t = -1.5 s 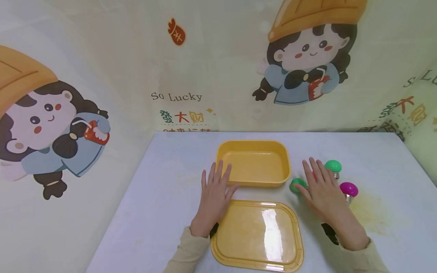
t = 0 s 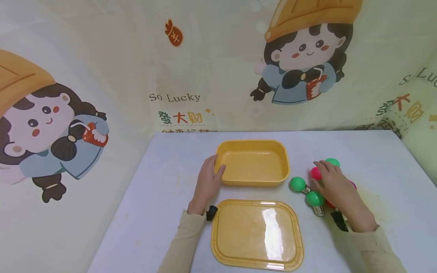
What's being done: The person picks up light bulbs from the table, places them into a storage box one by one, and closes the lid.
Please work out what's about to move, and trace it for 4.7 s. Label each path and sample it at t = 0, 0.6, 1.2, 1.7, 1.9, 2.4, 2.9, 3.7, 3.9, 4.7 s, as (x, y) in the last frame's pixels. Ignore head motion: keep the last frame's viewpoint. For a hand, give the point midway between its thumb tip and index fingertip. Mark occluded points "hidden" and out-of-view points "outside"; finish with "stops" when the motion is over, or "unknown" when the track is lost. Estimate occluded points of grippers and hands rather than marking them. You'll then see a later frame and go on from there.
pink light bulb: (316, 174) (317, 174) (316, 174) (317, 174) (317, 174) (315, 171) (309, 166) (294, 158) (292, 157) (275, 153)
right hand: (314, 174) (318, 179) (318, 178) (318, 177) (318, 178) (317, 173) (309, 166) (295, 159) (292, 158) (274, 154)

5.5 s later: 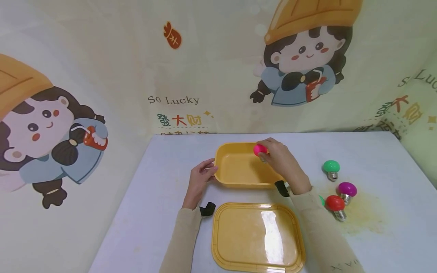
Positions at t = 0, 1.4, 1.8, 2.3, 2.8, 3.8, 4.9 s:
pink light bulb: (260, 152) (241, 154) (235, 155) (229, 155) (230, 157) (226, 161) (226, 161)
right hand: (259, 152) (238, 154) (232, 155) (227, 155) (227, 156) (228, 152) (249, 162)

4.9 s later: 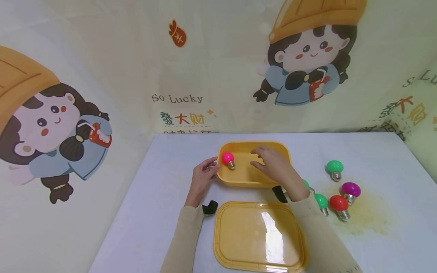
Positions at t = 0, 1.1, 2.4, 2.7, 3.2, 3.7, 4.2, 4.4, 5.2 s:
round green light bulb: (307, 186) hidden (300, 184) (302, 183) (302, 174) (297, 165) (282, 158) (274, 155) (254, 151)
right hand: (252, 160) (275, 171) (300, 187) (301, 185) (301, 177) (297, 167) (282, 160) (273, 156) (252, 153)

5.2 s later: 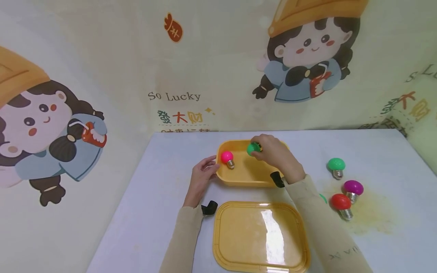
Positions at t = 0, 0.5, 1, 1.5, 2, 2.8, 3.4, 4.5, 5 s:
round green light bulb: (254, 149) (244, 153) (240, 155) stops
right hand: (252, 152) (242, 154) (238, 156) (237, 154) (241, 149) (264, 151) (284, 155) (323, 154) (335, 159)

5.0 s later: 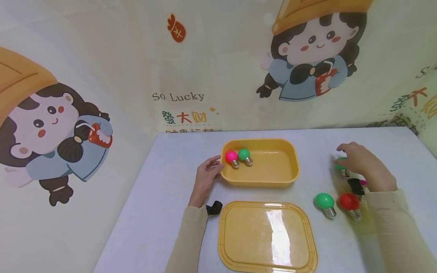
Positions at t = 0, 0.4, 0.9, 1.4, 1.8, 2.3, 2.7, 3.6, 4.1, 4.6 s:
wide green light bulb: (342, 165) (342, 165) (339, 164) (333, 158) (322, 153) (308, 153) (300, 152) (283, 150) (272, 151) (266, 152)
right hand: (341, 158) (344, 162) (342, 162) (333, 157) (320, 153) (306, 151) (298, 150) (280, 149) (269, 152) (263, 151)

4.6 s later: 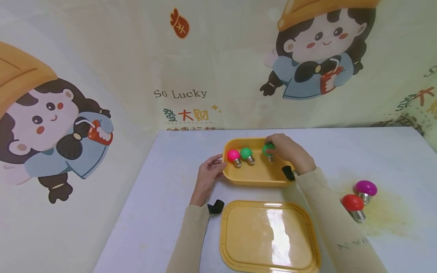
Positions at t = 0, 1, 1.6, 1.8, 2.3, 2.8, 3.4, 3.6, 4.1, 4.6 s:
wide green light bulb: (269, 152) (259, 154) stops
right hand: (266, 150) (257, 153) (261, 149) (263, 151) (272, 156) (284, 164) (300, 173) (304, 176) (313, 186) (319, 196)

